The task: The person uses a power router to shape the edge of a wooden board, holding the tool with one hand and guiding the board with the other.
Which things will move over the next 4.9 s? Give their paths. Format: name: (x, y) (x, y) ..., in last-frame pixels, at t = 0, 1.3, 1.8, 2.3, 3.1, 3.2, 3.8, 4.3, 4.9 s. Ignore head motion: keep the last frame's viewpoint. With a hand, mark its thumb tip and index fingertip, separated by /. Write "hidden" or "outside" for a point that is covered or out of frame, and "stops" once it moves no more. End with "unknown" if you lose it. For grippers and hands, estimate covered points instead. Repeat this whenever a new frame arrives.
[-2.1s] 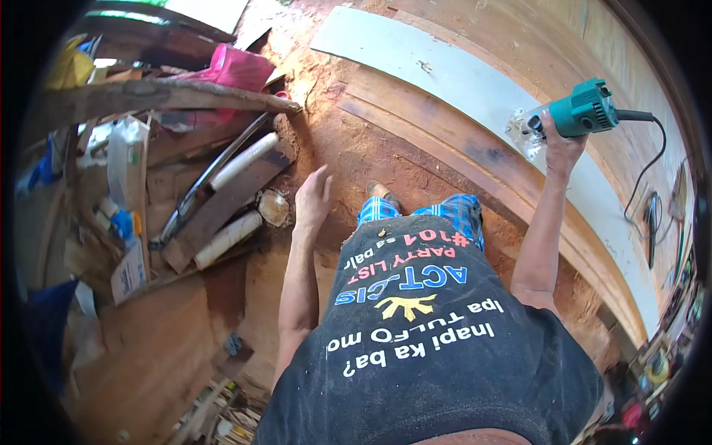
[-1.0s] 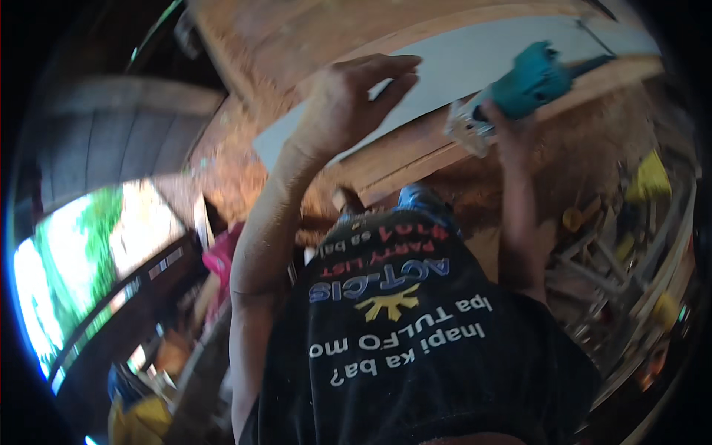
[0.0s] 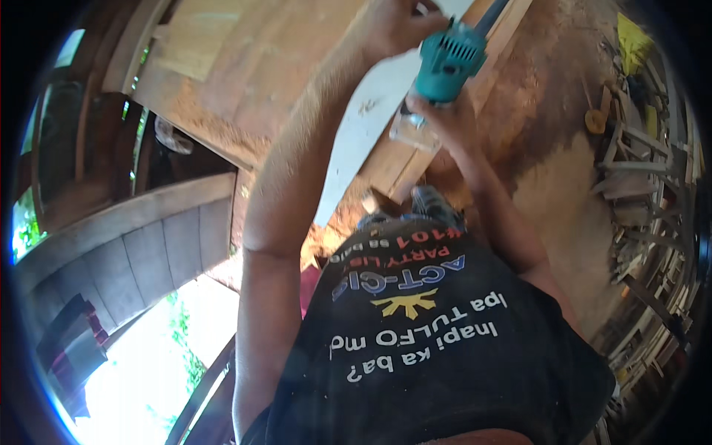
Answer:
teal power trim router: (443, 73) (439, 131) (440, 142) (439, 150) (432, 158) (434, 149) (455, 102) (478, 85) (557, 97)
long pale grey plywood strip: (376, 95) (387, 78) (385, 87) (386, 85) (391, 83) (389, 78) (384, 74) (378, 95) (370, 96)
left hand: (443, 17)/(434, 15) (387, 164)/(389, 147) (381, 176)/(387, 159) (378, 183)/(382, 168) (382, 171)/(388, 161) (383, 166)/(390, 156) (388, 143)/(399, 130) (310, 159)/(309, 142) (295, 158)/(291, 145)
right hand: (409, 99)/(428, 80) (400, 145)/(414, 129) (396, 155)/(417, 137) (398, 164)/(410, 149) (389, 166)/(403, 150) (394, 158)/(408, 143) (412, 120)/(437, 98) (448, 91)/(459, 79) (551, 94)/(548, 85)

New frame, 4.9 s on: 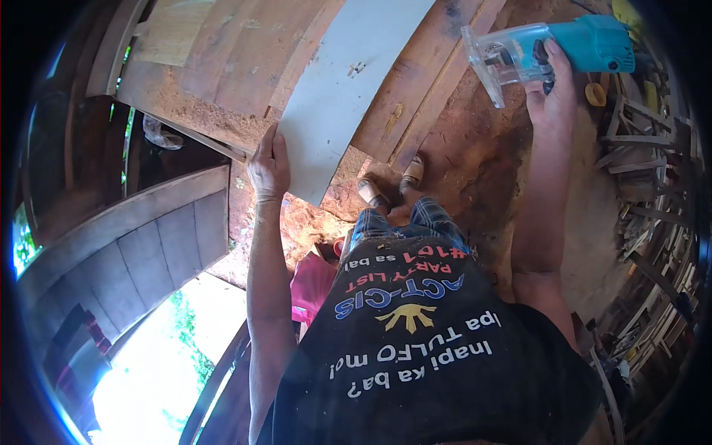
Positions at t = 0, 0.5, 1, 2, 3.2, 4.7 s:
teal power trim router: (562, 50) (562, 113) (519, 142) (437, 104) (400, 130) (430, 83)
long pale grey plywood strip: (356, 61) (358, 61) (361, 57) (350, 57) (382, 23) (368, 44)
left hand: (279, 133)/(274, 120) (282, 132)/(278, 120) (289, 130)/(282, 117) (364, 162)/(369, 139) (363, 154)/(368, 139) (386, 119)/(384, 102)
right hand: (555, 46)/(550, 38) (561, 118)/(550, 97) (502, 147)/(501, 132) (388, 126)/(412, 104) (362, 148)/(388, 124) (384, 105)/(422, 81)

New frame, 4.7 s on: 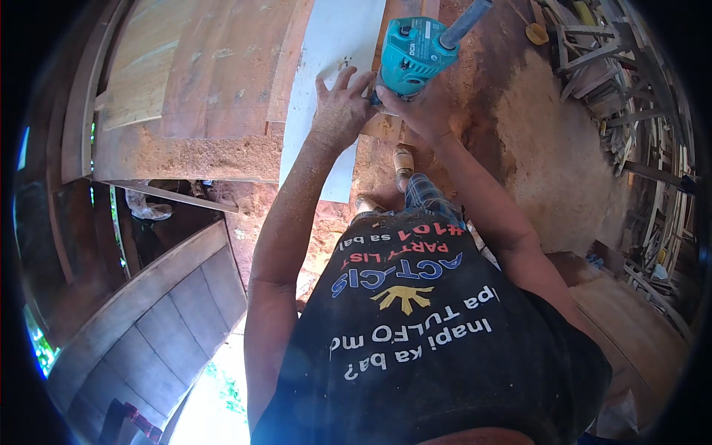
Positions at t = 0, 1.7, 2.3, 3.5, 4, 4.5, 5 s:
teal power trim router: (409, 60) (415, 18) (416, 11) outside outside outside outside
long pale grey plywood strip: (339, 44) (339, 21) (339, 17) (339, 5) outside outside outside
left hand: (378, 107)/(369, 94) (382, 71)/(377, 55) (387, 58)/(382, 43) (386, 36)/(385, 23) (388, 32)/(385, 18) (390, 22)/(386, 12) (393, 14)/(388, 12)
right hand: (377, 90)/(401, 61) (386, 46)/(408, 23) (386, 33)/(410, 14) (387, 11)/outside (389, 5)/outside outside outside

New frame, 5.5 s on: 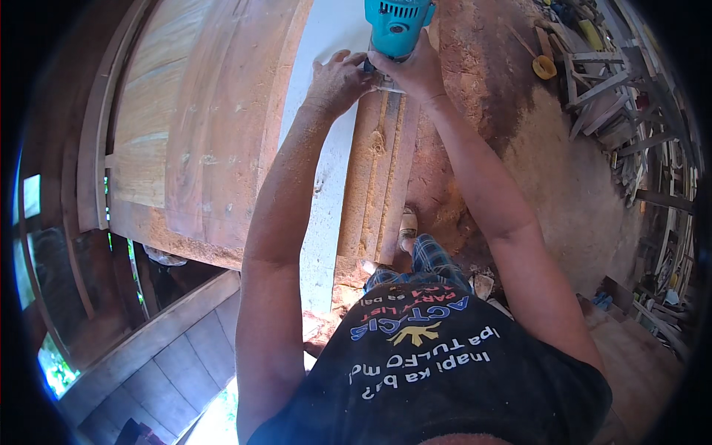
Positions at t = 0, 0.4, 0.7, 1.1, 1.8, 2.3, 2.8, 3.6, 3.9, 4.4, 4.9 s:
teal power trim router: (396, 27) (395, 16) (390, 15) (388, 17) (403, 7) (400, 39) (379, 153) (350, 239) (349, 239) (354, 234) (364, 231)
long pale grey plywood strip: (330, 36) (329, 28) (326, 29) (329, 28) (323, 108) (323, 108) (326, 104) (325, 68) (326, 69) (327, 76) (330, 85)
left hand: (377, 83)/(374, 72) (377, 72)/(373, 67) (375, 72)/(369, 64) (376, 75)/(369, 66) (390, 128)/(392, 110) (369, 268)/(368, 265) (336, 250)/(331, 240) (343, 255)/(342, 240) (340, 252)/(342, 234) (344, 253)/(344, 234) (347, 250)/(347, 235)
right hand: (369, 54)/(400, 30) (369, 44)/(400, 21) (368, 42)/(399, 24) (367, 47)/(398, 32) (374, 27)/(388, 15) (370, 76)/(379, 51) (354, 199)/(370, 158) (342, 262)/(364, 222) (341, 262)/(364, 222) (341, 259)/(364, 220) (344, 256)/(367, 215)

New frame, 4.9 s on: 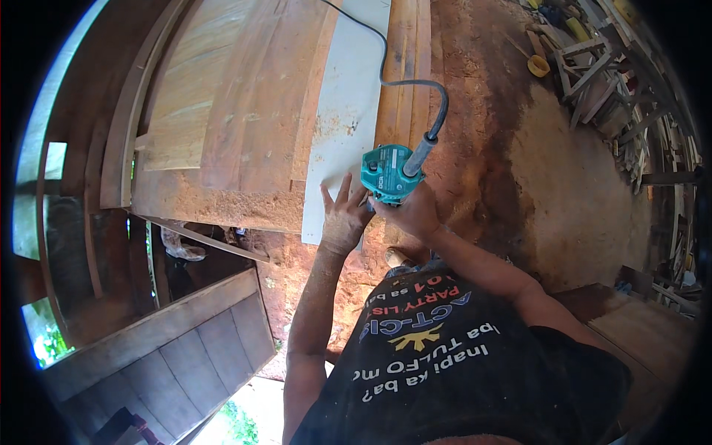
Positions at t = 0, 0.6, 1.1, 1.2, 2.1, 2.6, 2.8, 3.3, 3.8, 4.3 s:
teal power trim router: (390, 176) (394, 164) (397, 151) (398, 147) (392, 139) (400, 132) (403, 131) (403, 119) (404, 109) (402, 94)
long pale grey plywood strip: (349, 89) (350, 88) (350, 92) (349, 92) (348, 84) (361, 68) (359, 73) (354, 85) (352, 86) (347, 82)
left hand: (374, 207)/(373, 191) (375, 196)/(372, 181) (379, 185)/(375, 169) (380, 182)/(376, 163) (378, 176)/(376, 158) (384, 169)/(381, 147) unknown
right hand: (373, 202)/(392, 161) (373, 191)/(395, 151) (374, 179)/(396, 145) (374, 175)/(396, 143) (375, 170)/(396, 133) (379, 163)/(403, 127) (381, 160)/(403, 125) (380, 151)/(405, 120) (379, 143)/(405, 113) (380, 128)/(404, 103)

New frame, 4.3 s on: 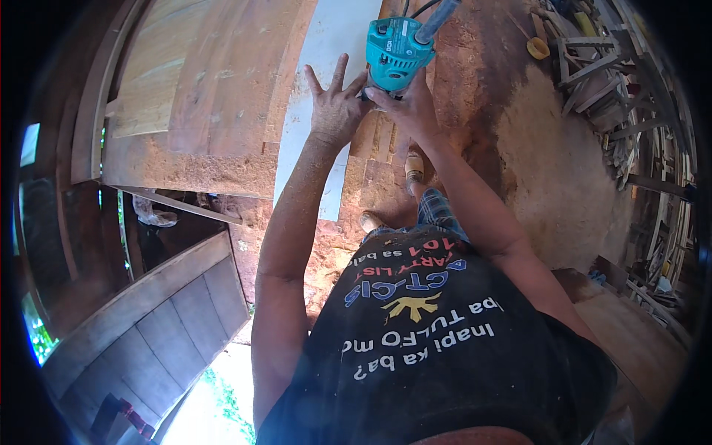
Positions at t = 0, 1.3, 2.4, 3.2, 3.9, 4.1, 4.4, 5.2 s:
teal power trim router: (396, 55) (403, 26) (406, 10) (380, 18) (391, 17) (397, 14) (404, 8) outside
long pale grey plywood strip: (334, 39) (334, 24) (340, 13) (327, 37) (333, 35) (337, 29) (343, 25) (347, 20)
left hand: (374, 102)/(374, 80) (380, 72)/(375, 53) (384, 55)/(380, 38) (382, 92)/(373, 62) (391, 92)/(376, 60) (394, 90)/(379, 61) (398, 80)/(384, 51) (402, 56)/(390, 32)
right hand: (367, 88)/(396, 64) (372, 56)/(404, 33) (378, 35)/(406, 13) (367, 42)/(397, 16) (371, 36)/(399, 16) (373, 35)/(401, 15) (378, 30)/(404, 8) (385, 5)/outside

